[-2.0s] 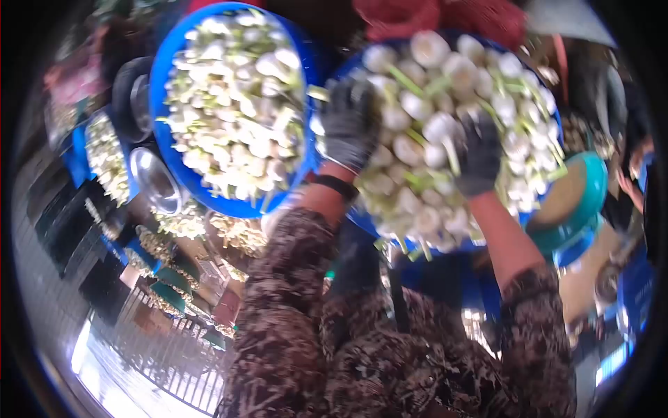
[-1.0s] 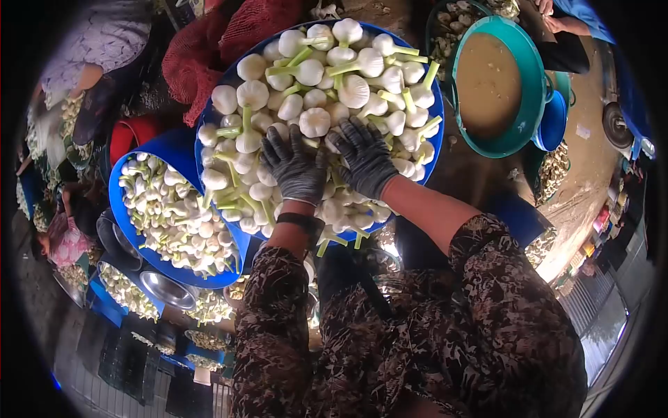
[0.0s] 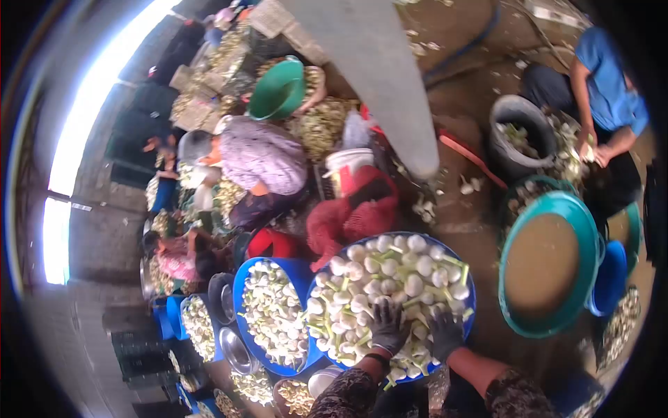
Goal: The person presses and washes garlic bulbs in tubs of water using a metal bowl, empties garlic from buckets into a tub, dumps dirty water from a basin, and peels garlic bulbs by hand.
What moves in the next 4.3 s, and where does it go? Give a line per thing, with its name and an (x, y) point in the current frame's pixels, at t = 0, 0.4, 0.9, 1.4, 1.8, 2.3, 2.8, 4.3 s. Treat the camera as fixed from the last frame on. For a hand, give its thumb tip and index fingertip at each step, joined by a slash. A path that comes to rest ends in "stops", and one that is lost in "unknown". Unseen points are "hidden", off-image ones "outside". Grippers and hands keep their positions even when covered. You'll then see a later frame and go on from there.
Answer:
small unpeeled garlic bulb: hidden hidden (518, 325) (518, 325) (518, 325) (527, 325) (535, 324) hidden
left hand: (410, 320)/(399, 298) (403, 369)/(410, 345) (362, 366)/(357, 363) (407, 384)/(410, 370) (462, 375)/(460, 364) (486, 383)/(492, 374) (478, 373)/(485, 371) (519, 316)/(510, 299)
right hand: (422, 334)/(428, 307) (418, 365)/(419, 345) outside outside (527, 393)/(535, 385) (524, 335)/(531, 328) (538, 323)/(541, 322) unknown

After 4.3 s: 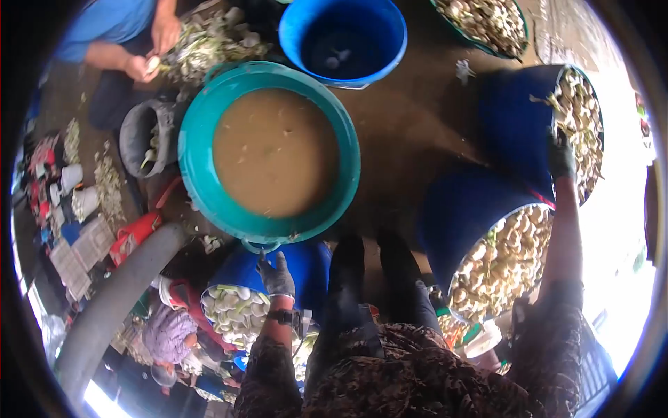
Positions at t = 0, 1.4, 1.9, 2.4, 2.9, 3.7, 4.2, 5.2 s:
large teal plastic basin: (269, 154) (305, 182) (359, 199) (365, 207) (362, 197) (362, 197) (372, 198) (420, 192)
left hand: (280, 251)/(262, 249) (241, 231)/(243, 236) (293, 210)/(288, 210) (307, 210)/(306, 216) (311, 217)/(305, 217) (313, 206)/(306, 204) (314, 206)/(307, 206) (339, 269)/(335, 258)
right hand: (543, 129)/(553, 125) (387, 192)/(390, 193) (417, 215)/(422, 215) (418, 205)/(429, 201) (336, 177)/(335, 167) (335, 235)/(327, 222) (327, 202)/(323, 196) (502, 211)/(494, 212)

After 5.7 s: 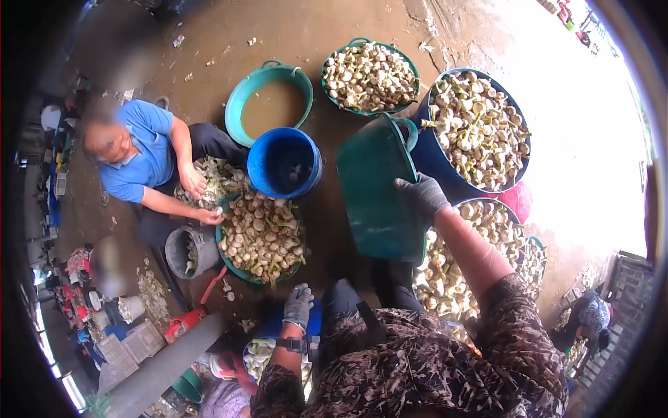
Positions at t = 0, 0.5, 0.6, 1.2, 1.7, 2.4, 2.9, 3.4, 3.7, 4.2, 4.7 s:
large teal plastic basin: (381, 188) (358, 73) (367, 61) (393, 61) (393, 61) (393, 61) hidden hidden hidden hidden hidden
white bucket with red and green label: (395, 379) (395, 379) (395, 379) (395, 379) (395, 379) (395, 379) (395, 379) (395, 379) (395, 379) (394, 379) (406, 403)
left hand: (309, 287)/(307, 282) (278, 234)/(279, 232) (269, 223)/(270, 223) (291, 181)/(294, 181) (384, 234)/(382, 231) (465, 305)/(464, 301) (445, 384)/(444, 378) (425, 402)/(424, 398) (432, 399)/(431, 395) (435, 385)/(434, 382) (429, 411)/(428, 408)
right hand: (396, 177)/(396, 174) (350, 72)/(356, 70) (360, 74)/(365, 71) (426, 267)/(427, 269) (406, 377)/(397, 377) (337, 387)/(329, 382) (365, 412)/(361, 409) (368, 410)/(363, 408) (370, 394)/(363, 391) (380, 387)/(371, 386) (386, 413)/(381, 410)

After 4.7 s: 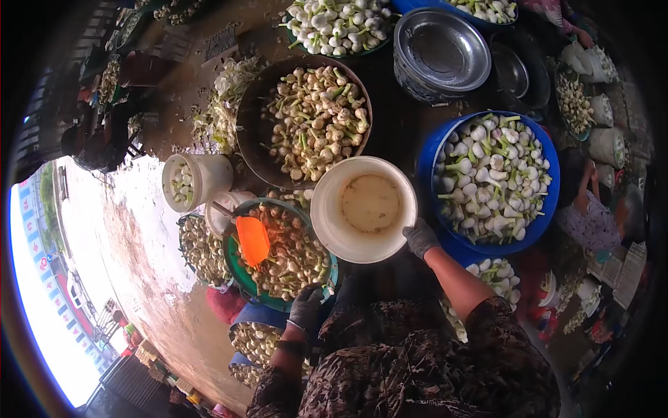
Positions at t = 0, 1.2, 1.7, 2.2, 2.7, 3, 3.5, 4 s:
white bucket with red and green label: (363, 209) outside outside outside outside outside hidden outside
left hand: (319, 289)/(321, 284) (255, 212)/(256, 210) (217, 100)/(220, 103) (214, 132)/(218, 132) (199, 28)/(202, 34) (175, 38)/(180, 41) (163, 43)/(169, 49) outside/(190, 1)
right hand: (403, 228)/(410, 218) outside/(460, 7) outside outside outside outside unknown

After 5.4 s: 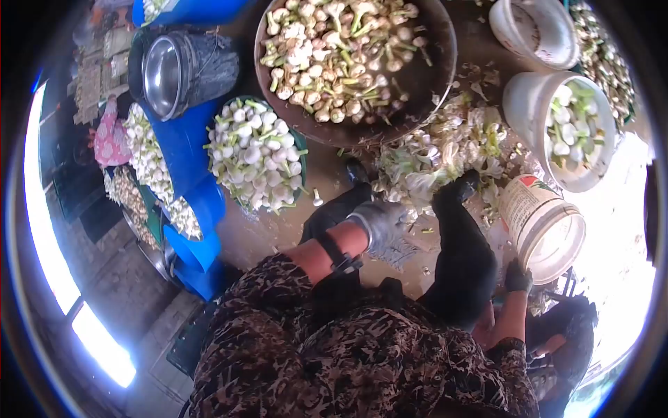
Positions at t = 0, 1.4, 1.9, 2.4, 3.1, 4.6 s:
white bucket with red and green label: (543, 228) hidden hidden (524, 209) stops
brown metal basin of garlic: (355, 61) (355, 61) (342, 60) stops
left hand: (402, 224)/(399, 216) (268, 223)/(262, 208) (223, 114)/(223, 106) (247, 86)/(254, 82) (263, 63)/(263, 61) (250, 140)/(243, 131)
right hand: (525, 264)/(519, 254) (472, 250)/(479, 237) (358, 150)/(356, 125) (358, 144)/(351, 128) (358, 147)/(351, 130) (367, 157)/(363, 142)

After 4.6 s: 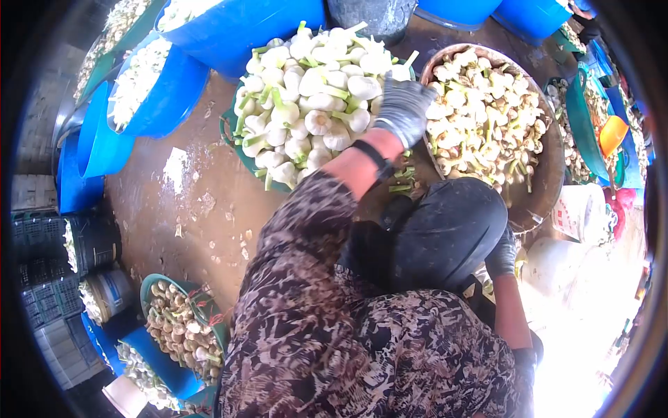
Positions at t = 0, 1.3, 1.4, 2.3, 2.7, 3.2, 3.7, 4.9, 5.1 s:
garlic bulb with stalk: hidden hidden hidden hidden hidden (496, 179) (535, 183) (548, 243) (547, 243)
left hand: (425, 103)/(429, 86) (314, 219)/(313, 210) (323, 229)/(319, 225) (548, 256)/(565, 235) (535, 259)/(546, 247) (547, 226)/(550, 214) (537, 186)/(533, 168) (550, 246)/(553, 232) (550, 246)/(547, 233)
right hand: (488, 234)/(494, 217) (494, 248)/(497, 239) (504, 241)/(507, 235) (589, 320)/(591, 319) (582, 316)/(582, 317) (510, 163)/(506, 173) (543, 177)/(534, 174) (556, 256)/(559, 255) (555, 256)/(562, 247)

